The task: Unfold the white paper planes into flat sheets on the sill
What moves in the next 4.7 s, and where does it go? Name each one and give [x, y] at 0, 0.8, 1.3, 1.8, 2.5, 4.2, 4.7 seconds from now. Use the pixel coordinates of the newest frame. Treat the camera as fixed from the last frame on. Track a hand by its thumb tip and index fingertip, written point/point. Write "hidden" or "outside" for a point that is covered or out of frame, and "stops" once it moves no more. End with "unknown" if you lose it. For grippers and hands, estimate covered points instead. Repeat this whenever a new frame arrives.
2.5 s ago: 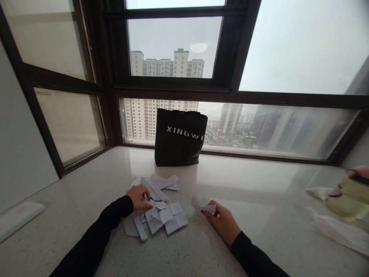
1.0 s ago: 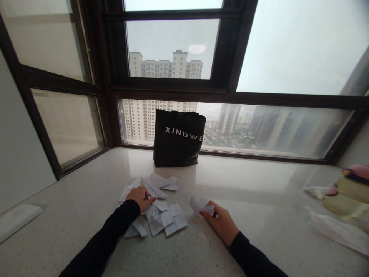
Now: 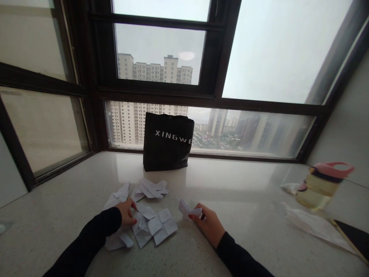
small angular white origami piece: [189, 210] [189, 210] [191, 209] [193, 207] [184, 219] [209, 189] [204, 203]
small angular white origami piece: [144, 212] [135, 201] [175, 211] [182, 213] [180, 219] hidden hidden
left hand: [134, 219]/[134, 211] [137, 199]/[132, 202] [166, 210]/[172, 207] [161, 224]/[169, 202] [178, 233]/[178, 225] [173, 233]/[179, 220] [172, 233]/[179, 220]
right hand: [192, 215]/[195, 218] [192, 215]/[195, 218] [190, 218]/[193, 217] [192, 212]/[197, 214] [183, 225]/[187, 226] [208, 187]/[209, 191] [208, 211]/[212, 212]

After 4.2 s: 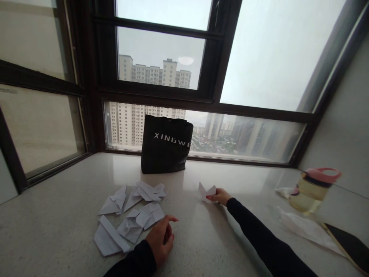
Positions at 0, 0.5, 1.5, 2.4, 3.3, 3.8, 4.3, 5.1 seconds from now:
small angular white origami piece: [206, 192] [202, 207] [214, 233] stops
square folded white paper: [152, 215] [152, 215] [152, 215] [177, 230] [176, 229] [178, 227] [177, 229] [176, 230]
square folded white paper: [131, 227] [131, 227] [131, 227] [131, 227] [156, 204] [162, 208] [171, 219] hidden
left hand: [171, 238]/[177, 224] [170, 238]/[177, 225] [167, 232]/[174, 232] [145, 197]/[144, 197] [160, 205]/[154, 192] [161, 215]/[158, 198] [172, 223]/[170, 213] [176, 227]/[173, 211]
right hand: [205, 190]/[207, 194] [206, 215]/[210, 216] [218, 224]/[216, 206] [183, 231]/[183, 231] [181, 233]/[176, 226] [183, 229]/[178, 227] [183, 228]/[181, 230] [182, 228]/[185, 220]

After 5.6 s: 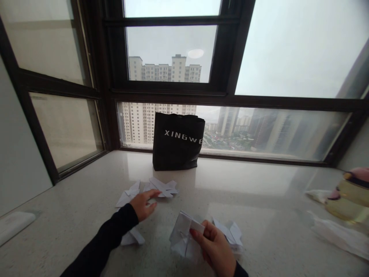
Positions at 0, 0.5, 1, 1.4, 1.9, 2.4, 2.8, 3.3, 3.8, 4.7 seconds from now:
square folded white paper: [186, 235] [184, 242] [188, 239] [188, 235] [190, 229] [188, 233] [197, 217] [219, 207] [221, 209] [222, 208]
square folded white paper: [133, 192] [149, 199] [171, 208] [180, 222] hidden hidden hidden hidden hidden hidden
right hand: [192, 231]/[199, 239] [191, 236]/[197, 241] [193, 233]/[199, 237] [194, 229]/[201, 235] [195, 226]/[200, 224] [193, 229]/[193, 233] [205, 212]/[210, 222] [221, 204]/[229, 212] [224, 207]/[229, 208] [207, 210]/[199, 209]

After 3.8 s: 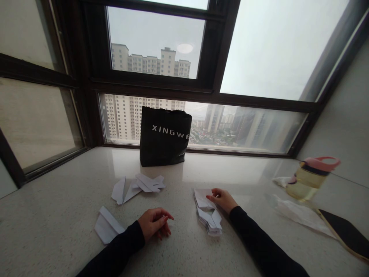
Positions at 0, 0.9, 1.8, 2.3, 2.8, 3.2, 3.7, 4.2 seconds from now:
white paper plane: [108, 226] [112, 230] [159, 225] [163, 219] [166, 218] [170, 215] [172, 216] [173, 215]
white paper plane: [119, 191] [119, 191] [123, 188] [134, 173] [151, 191] [165, 206] [165, 203] hidden
white paper plane: [146, 183] [146, 183] [146, 183] [166, 193] [181, 210] stops
left hand: [170, 217]/[170, 220] [105, 232]/[113, 218] [124, 192]/[109, 176] [127, 178]/[125, 176] [159, 208]/[157, 196] [168, 241]/[175, 209] [169, 215]/[176, 210] [160, 210]/[161, 186]
right hand: [207, 196]/[211, 198] [190, 201]/[184, 200] [166, 240]/[164, 227] [168, 232]/[168, 228] [173, 227]/[173, 228] [175, 222]/[177, 223] [176, 223]/[181, 213] [178, 221]/[177, 223]

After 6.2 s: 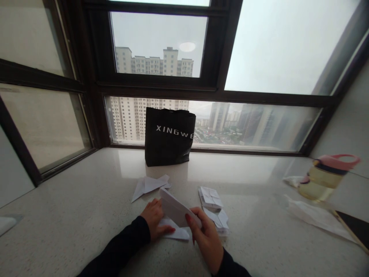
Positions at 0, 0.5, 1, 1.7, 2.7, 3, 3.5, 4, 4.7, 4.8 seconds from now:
white paper plane: [178, 209] [182, 203] [182, 203] [181, 211] [175, 218] [177, 220] [176, 224] [175, 222] [213, 263] [223, 263]
white paper plane: [174, 230] [159, 243] [180, 245] [178, 202] hidden hidden hidden hidden hidden hidden
left hand: [174, 232]/[170, 216] [171, 243]/[169, 221] [181, 258]/[173, 239] [168, 206]/[162, 199] [166, 221]/[168, 215] [170, 224]/[168, 220] [171, 230]/[165, 222] [173, 226]/[163, 222] [197, 250]/[188, 251] [204, 250]/[193, 248]
right hand: [189, 217]/[186, 222] [192, 213]/[189, 217] [190, 213]/[189, 218] [191, 218]/[187, 219] [185, 220]/[177, 212] [183, 221]/[179, 225] [182, 225]/[180, 227] [182, 224]/[179, 227] [226, 264]/[231, 262] [237, 262]/[243, 263]

